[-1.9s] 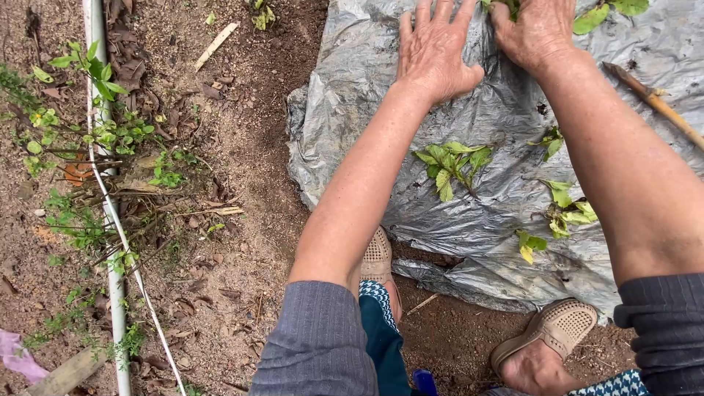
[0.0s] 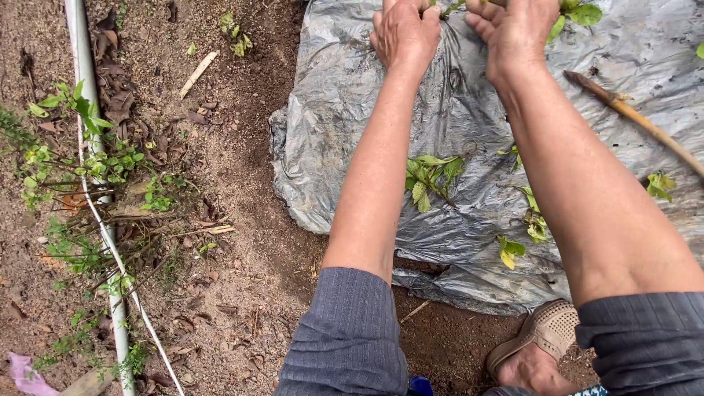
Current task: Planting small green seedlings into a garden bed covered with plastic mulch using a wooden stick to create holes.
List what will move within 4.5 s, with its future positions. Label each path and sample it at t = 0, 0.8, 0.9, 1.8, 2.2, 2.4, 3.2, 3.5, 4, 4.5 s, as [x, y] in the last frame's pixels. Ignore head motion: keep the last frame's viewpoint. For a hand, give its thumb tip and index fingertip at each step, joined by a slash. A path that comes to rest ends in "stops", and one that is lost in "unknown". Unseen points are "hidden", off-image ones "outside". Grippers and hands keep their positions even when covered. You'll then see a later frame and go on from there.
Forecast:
pointed wooden stick: [642, 121] [642, 121] [642, 121] [642, 121] [642, 121] [642, 121] [642, 121] [642, 121] [645, 147] [561, 203]
green seedling with oval leaf: [453, 7] [454, 12] [453, 14] [456, 30] [457, 13] [455, 8] [471, 10] hidden hidden hidden
bunch of wilted seedlings: [431, 178] [431, 178] [431, 178] [431, 178] [431, 178] [431, 178] [431, 178] [431, 178] [441, 190] [407, 217]
left hand: [437, 9]/[431, 28] [419, 19]/[426, 27] [417, 24]/[428, 33] [423, 50]/[433, 15] [423, 53]/[435, 16] [425, 46]/[433, 15] [425, 62]/[426, 12] [417, 145]/[415, 117] [423, 185]/[432, 179] [402, 171]/[401, 148]
right hand: outside [442, 17]/[447, 17] [443, 17]/[448, 18] [467, 62]/[444, 44] [459, 49]/[445, 20] [456, 46]/[446, 23] [541, 96]/[537, 73] [658, 138]/[620, 139] [655, 135]/[640, 126] [526, 164]/[526, 163]

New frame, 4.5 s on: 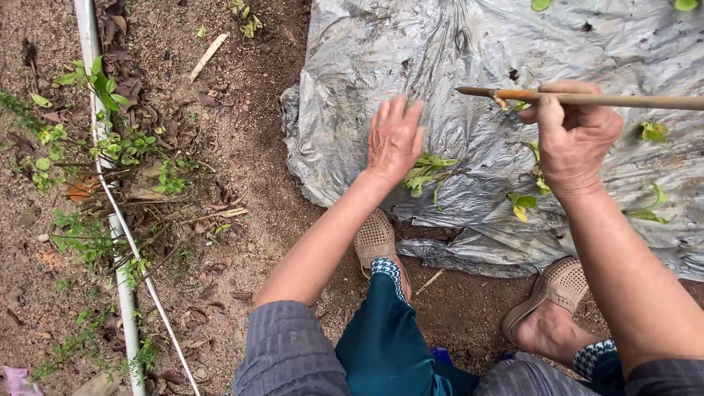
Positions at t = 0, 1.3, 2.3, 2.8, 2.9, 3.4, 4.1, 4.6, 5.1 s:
pointed wooden stick: [594, 99] [525, 62] [505, 105] [526, 93] [517, 121] [542, 132] [613, 103] [595, 107] [595, 107]
broad-leaved green seedling: hidden hidden hidden hidden hidden hidden [424, 169] [433, 151] [422, 145]
left hand: [419, 129]/[419, 105] [418, 139]/[416, 95] [421, 139]/[420, 95] [421, 137]/[424, 89] [420, 137]/[423, 90] [418, 137]/[421, 88] [432, 160]/[423, 138] [421, 149]/[417, 156] [416, 132]/[409, 139]
right hand: [547, 92]/[545, 92] [461, 92]/[456, 93] [451, 109]/[454, 104] [451, 105]/[447, 102] [446, 111]/[443, 107] [457, 112]/[452, 108] [632, 97]/[619, 98] [462, 167]/[452, 142] [441, 151]/[432, 123]

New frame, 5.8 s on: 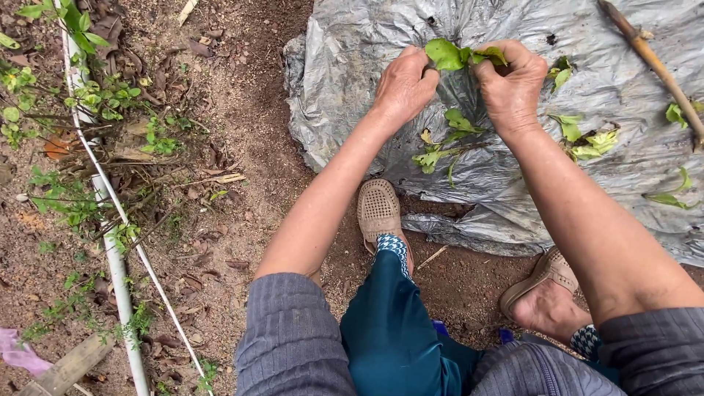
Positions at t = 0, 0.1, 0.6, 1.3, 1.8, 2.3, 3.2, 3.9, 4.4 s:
pointed wooden stick: [656, 66] [656, 66] [656, 66] [656, 66] [656, 66] [656, 66] [656, 66] [656, 66] outside
broad-leaved green seedling: [462, 55] [462, 56] [458, 62] [459, 74] [458, 77] [463, 52] [460, 60] stops
small green seedling: [460, 122] [460, 122] [460, 122] [460, 122] [460, 122] [460, 122] [479, 74] [392, 38] [387, 17]
left hand: [434, 70]/[434, 78] [429, 71]/[426, 80] [440, 81]/[451, 43] [446, 81]/[438, 73] [448, 83]/[441, 78] [458, 68]/[450, 60] [483, 111]/[475, 94] [408, 51]/[406, 43] [407, 25]/[403, 19]
right hand: [480, 59]/[475, 52] [480, 59]/[473, 52] [462, 63]/[463, 60] [475, 87]/[469, 59] [470, 91]/[466, 62] [477, 66]/[478, 66] [499, 102]/[501, 99] outside/[681, 84] outside

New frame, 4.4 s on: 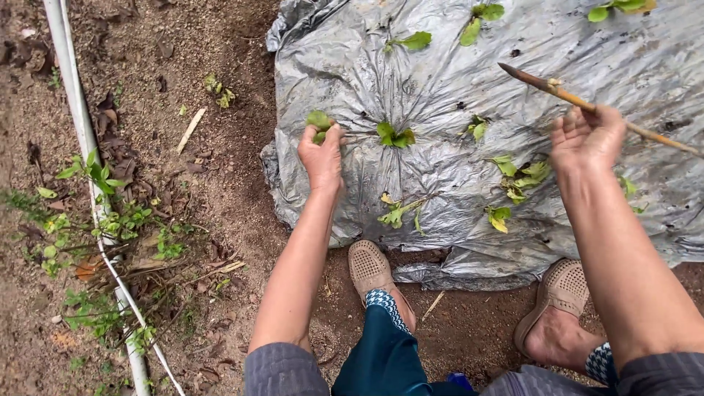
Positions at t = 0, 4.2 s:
pointed wooden stick: [603, 113] [365, 74]
small green seedling: [320, 124] [302, 86]
left hand: [338, 125]/[333, 122] [319, 85]/[311, 80]
right hand: [592, 108]/[587, 108] [391, 46]/[411, 70]

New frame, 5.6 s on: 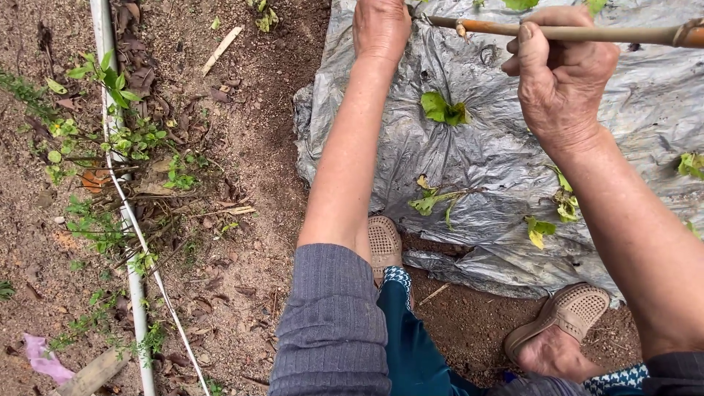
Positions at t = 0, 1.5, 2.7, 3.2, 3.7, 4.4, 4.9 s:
pointed wooden stick: [567, 33] [593, 175] [519, 175] [589, 215] [617, 225] [585, 214] [562, 241]
small green seedling: hidden [360, 139] [444, 206] [505, 222] [570, 177] [537, 205] [372, 187]
bunch of wilted seedlings: [433, 199] [433, 199] [511, 204] [579, 195] [646, 162] [589, 169] [590, 143]
left hand: [392, 9]/[392, 13] [378, 155]/[377, 152] [448, 222]/[453, 213] [496, 235]/[491, 239] [562, 202]/[566, 147] [538, 235]/[538, 183] [384, 204]/[377, 187]
right hand: [527, 23]/[525, 30] [668, 151]/[644, 130] [501, 211]/[512, 209] [568, 200]/[585, 224] [643, 166]/[659, 179] [551, 197]/[571, 206] [544, 229]/[526, 225]

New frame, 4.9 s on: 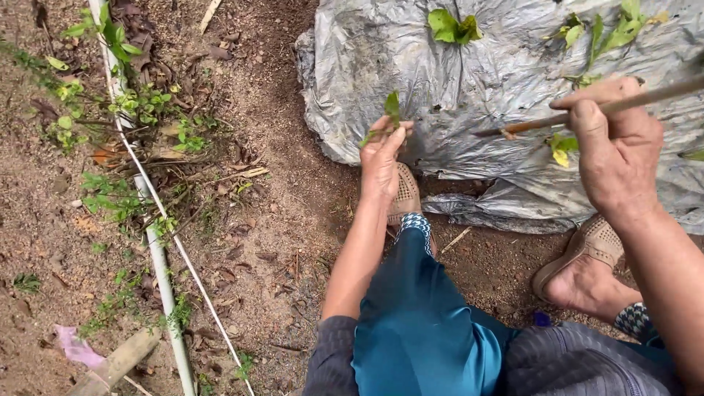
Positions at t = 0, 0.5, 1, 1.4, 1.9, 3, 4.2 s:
pointed wooden stick: [600, 109] [560, 193] [533, 221] [519, 230] [521, 237] [488, 230] [528, 239]
left hand: [401, 131]/[392, 116] [413, 132]/[404, 123] [412, 127]/[403, 121] [409, 127]/[399, 123] [404, 129]/[399, 124] [410, 126]/[401, 121] [403, 127]/[397, 127]
right hand: [579, 100]/[558, 104] [495, 162]/[486, 157] [471, 174]/[463, 167] [472, 181]/[461, 171] [470, 186]/[459, 171] [463, 179]/[453, 171] [459, 185]/[450, 169]

